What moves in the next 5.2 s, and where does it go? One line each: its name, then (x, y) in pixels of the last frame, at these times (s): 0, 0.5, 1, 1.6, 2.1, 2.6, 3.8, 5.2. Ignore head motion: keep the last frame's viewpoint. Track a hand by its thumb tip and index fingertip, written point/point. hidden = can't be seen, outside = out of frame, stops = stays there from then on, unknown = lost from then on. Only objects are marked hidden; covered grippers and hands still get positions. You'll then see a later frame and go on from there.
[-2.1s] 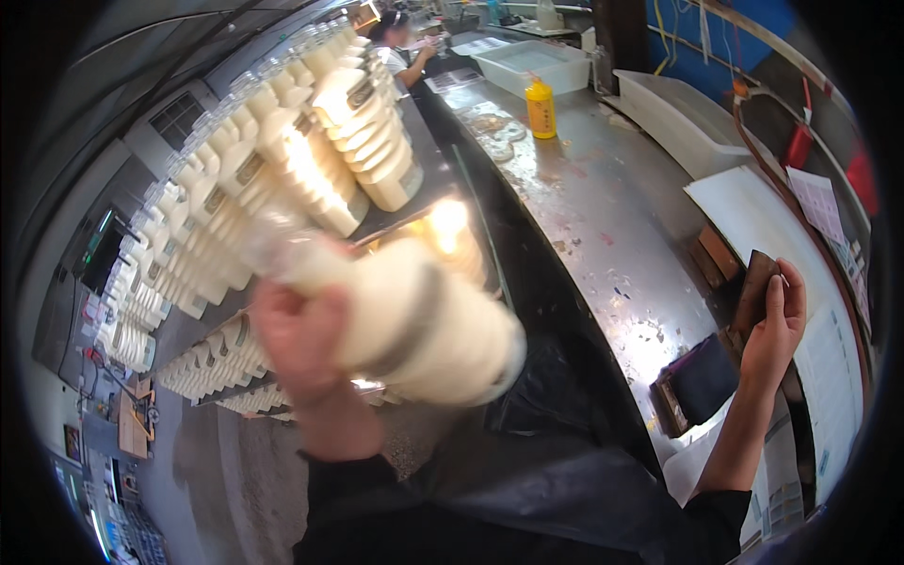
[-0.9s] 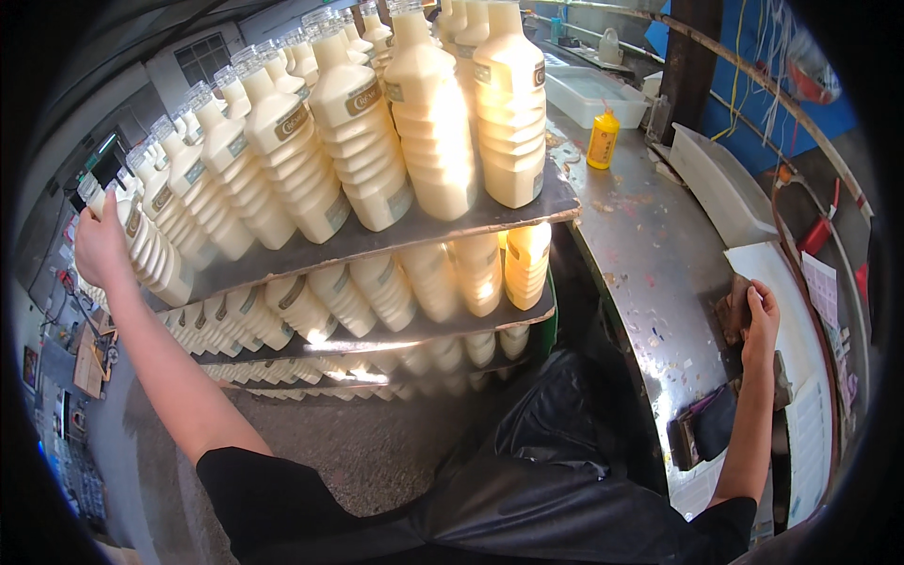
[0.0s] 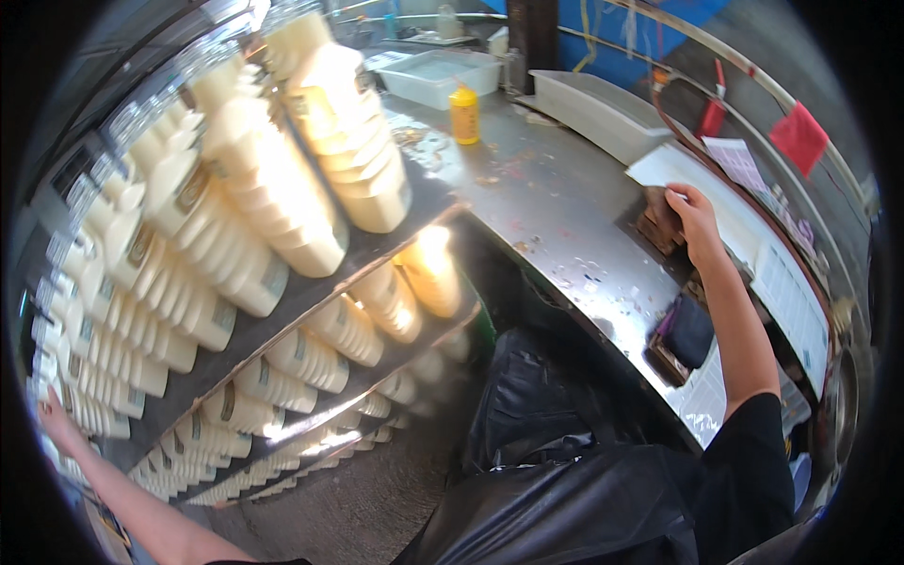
brown flat scraper card: (664, 212) (713, 217) (819, 296) (799, 388) hidden hidden hidden hidden
cream ribbed bottle: hidden hidden hidden (779, 533) (779, 533) outside (731, 297) (716, 305)
left hand: (45, 383)/(43, 393) (73, 392)/(70, 398) (623, 6)/outside (796, 306)/(814, 295) (780, 347)/(794, 345) (763, 377)/(779, 378) (724, 304)/(717, 289) (702, 317)/(692, 279)
right hand: (669, 191)/(665, 187) (722, 197)/(718, 193) (834, 285)/(833, 275) (814, 359)/(804, 363) (739, 564)/outside outside (825, 434)/(823, 439) unknown

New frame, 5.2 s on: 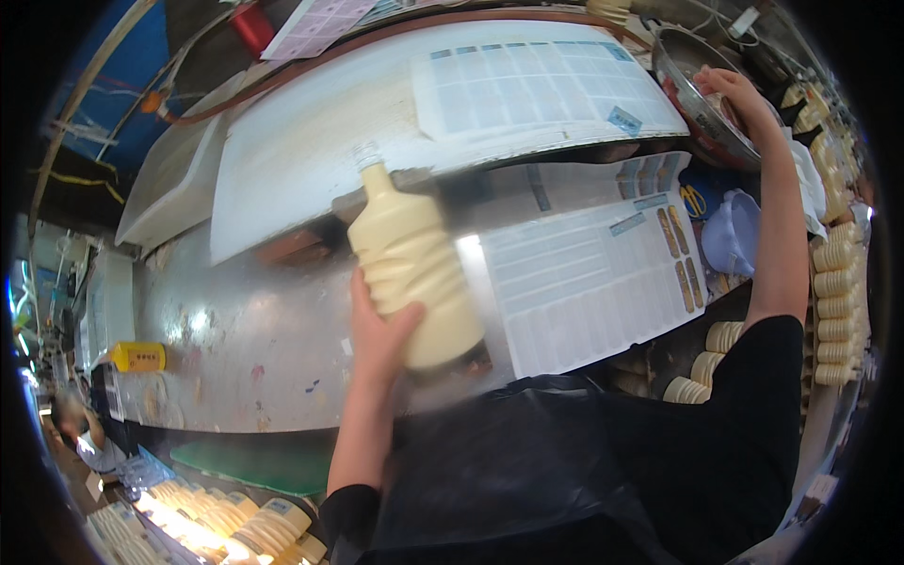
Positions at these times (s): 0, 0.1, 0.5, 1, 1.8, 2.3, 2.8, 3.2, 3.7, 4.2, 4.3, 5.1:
brown flat scraper card: (720, 110) (702, 130) (638, 252) (647, 193) (651, 278) (624, 289) (627, 299) (652, 320) (649, 311) (615, 295) (611, 302) (635, 336)
cream ribbed bottle: (412, 268) (412, 267) (414, 267) (407, 271) (412, 271) (396, 277) (397, 279) (403, 275) (411, 269) (400, 268) stops
gray-green label strip: (627, 223) (627, 223) (627, 223) (627, 223) (627, 223) (617, 226) (628, 222) (628, 222) (628, 222) (615, 225) (606, 232) (629, 286)
left hand: (414, 304)/(367, 259) (418, 301)/(370, 258) (420, 297)/(369, 255) (407, 304)/(364, 258) (412, 301)/(363, 258) (391, 300)/(352, 257) (393, 302)/(358, 258) (399, 297)/(359, 257) (410, 294)/(367, 252) (394, 287)/(362, 249) stops
right hand: (700, 73)/(700, 83) (681, 87)/(672, 84) (596, 196)/(592, 197) (646, 138)/(636, 130) (643, 223)/(638, 214) (625, 239)/(625, 218) (631, 251)/(633, 232) (663, 275)/(665, 253) (659, 266)/(662, 253) (627, 249)/(620, 225) (618, 257)/(611, 234) (638, 345)/(635, 299)

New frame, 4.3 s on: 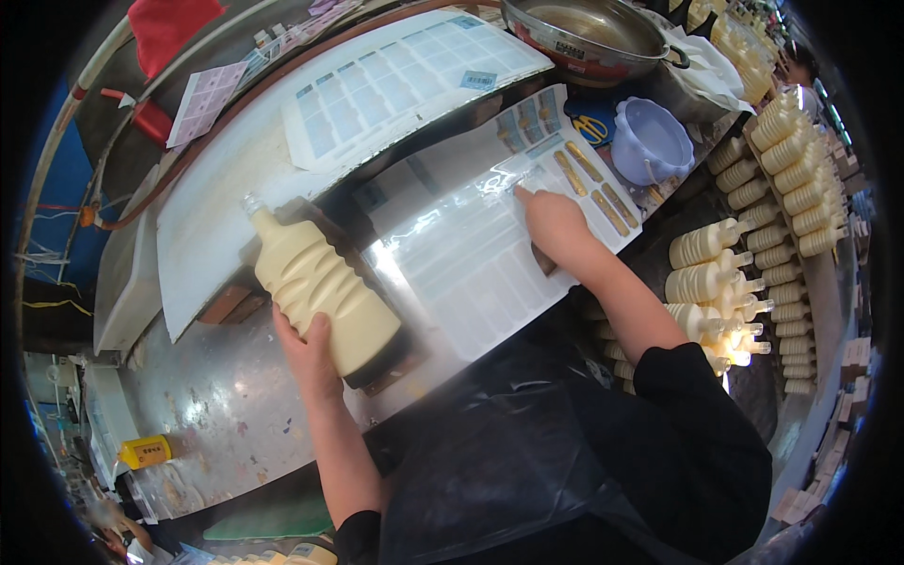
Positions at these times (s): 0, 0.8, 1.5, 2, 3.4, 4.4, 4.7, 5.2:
brown flat scraper card: (544, 257) (582, 282) (615, 304) (364, 275) (391, 256) (385, 261) (384, 269) (415, 259)
gray-green label strip: (506, 192) (545, 234) (585, 266) (262, 279) (290, 258) stops
left hand: (316, 312)/(285, 287) (320, 313)/(286, 284) (322, 310)/(296, 279) (320, 308)/(283, 284) (276, 279)/(270, 270) (267, 285)/(268, 269) (283, 281)/(274, 268) (318, 294)/(279, 276)
right hand: (534, 211)/(521, 192) (587, 289)/(565, 245) (611, 259)/(614, 263) (295, 240)/(304, 247) (329, 213)/(330, 224) (321, 221)/(328, 227) (323, 237)/(330, 230) (355, 227)/(350, 237)

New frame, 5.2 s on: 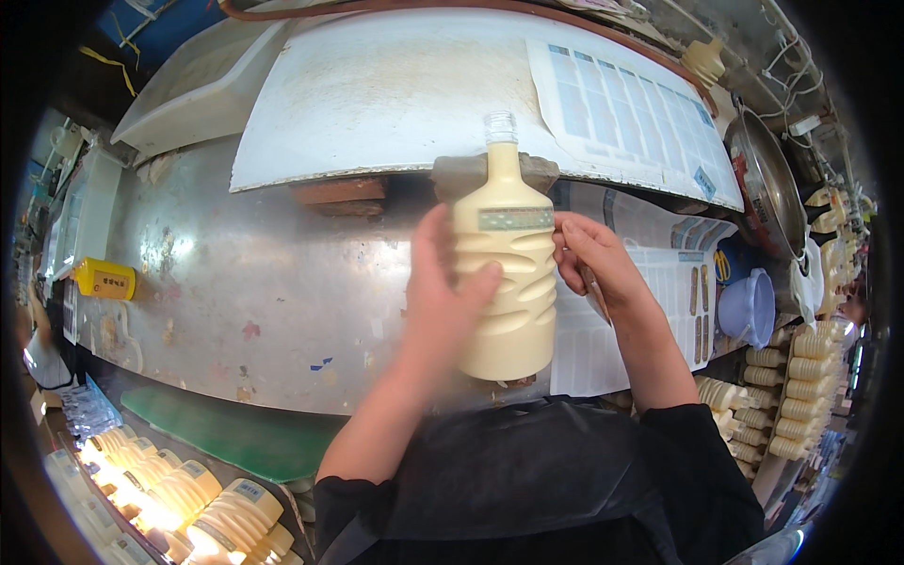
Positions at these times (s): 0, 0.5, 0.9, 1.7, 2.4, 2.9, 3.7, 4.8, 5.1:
brown flat scraper card: (593, 292) (582, 321) (568, 345) (567, 293) (566, 295) (585, 298) (590, 297) (577, 329) (573, 297)
gray-green label strip: (514, 219) (501, 221) (486, 223) (485, 226) (486, 225) (500, 224) (520, 224) (491, 225) (494, 223)
left hand: (495, 264)/(441, 207) (490, 271)/(451, 215) (472, 269)/(454, 214) (441, 217)/(439, 206) (444, 216)/(442, 206) (446, 232)/(436, 204) (529, 273)/(484, 217) (488, 269)/(468, 222) (463, 234)/(442, 196)
right hand: (561, 223)/(535, 222) (559, 247)/(534, 217) (553, 254)/(527, 220) (526, 213)/(524, 206) (526, 213)/(527, 205) (551, 220)/(535, 201) (565, 220)/(533, 215) (549, 252)/(524, 215) (543, 214)/(529, 200)

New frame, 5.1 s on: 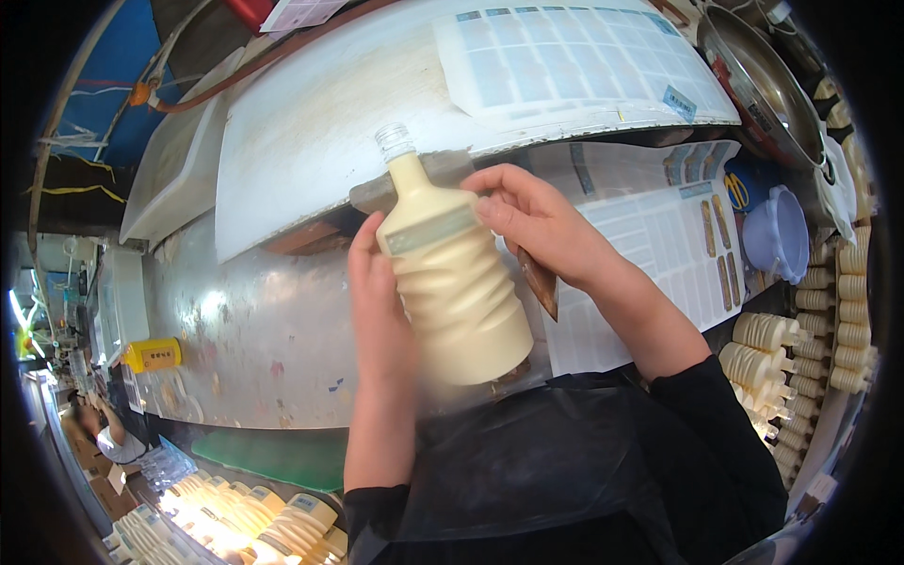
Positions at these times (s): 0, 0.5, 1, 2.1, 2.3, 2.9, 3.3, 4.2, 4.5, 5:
brown flat scraper card: (538, 282) (527, 281) (525, 276) (459, 165) (389, 174) (426, 179) (485, 160) (384, 174) (443, 174) (483, 163)
gray-green label strip: (431, 230) (431, 230) (432, 228) (436, 228) (436, 229) (434, 229) (445, 223) (449, 222) (451, 221) (437, 225)
left hand: (395, 254)/(380, 218) (380, 233)/(389, 217) (373, 230)/(392, 215) (368, 240)/(395, 213) (371, 240)/(400, 210) (392, 228)/(401, 211) (396, 231)/(405, 209) (376, 235)/(408, 205) (408, 222)/(419, 208) (409, 253)/(382, 217)
right hand: (476, 206)/(467, 192) (461, 211)/(468, 195) (467, 201)/(468, 191) (466, 155)/(459, 116) (419, 186)/(399, 142) (450, 170)/(430, 148) (504, 156)/(493, 136) (411, 199)/(394, 157) (464, 167)/(447, 151) (499, 161)/(491, 134)

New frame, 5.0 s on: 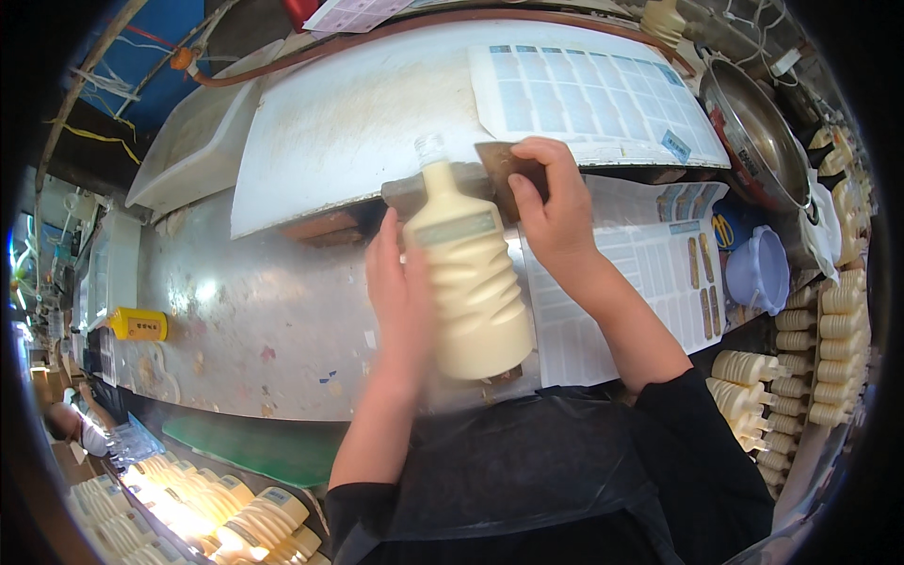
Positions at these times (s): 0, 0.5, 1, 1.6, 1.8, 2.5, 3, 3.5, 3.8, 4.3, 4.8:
brown flat scraper card: (506, 178) (511, 213) (511, 215) (511, 217) (511, 218) hidden hidden (513, 219) (594, 236) (642, 263) hidden
left hand: (427, 250)/(404, 215) (475, 298)/(406, 234) (472, 290)/(426, 243) (483, 295)/(415, 239) (496, 304)/(429, 233) (481, 285)/(413, 236) (480, 288)/(401, 231) (472, 297)/(392, 234) (471, 304)/(402, 247) (471, 327)/(398, 264) (473, 329)/(403, 270)
right hand: (519, 178)/(516, 154) (516, 219)/(520, 193) (429, 299)/(428, 293) (445, 242)/(442, 224) (517, 209)/(522, 186) (460, 292)/(446, 276) (460, 229)/(466, 210) (527, 214)/(526, 190) (599, 210)/(586, 206) (650, 205)/(650, 192) (667, 173)/(662, 157)

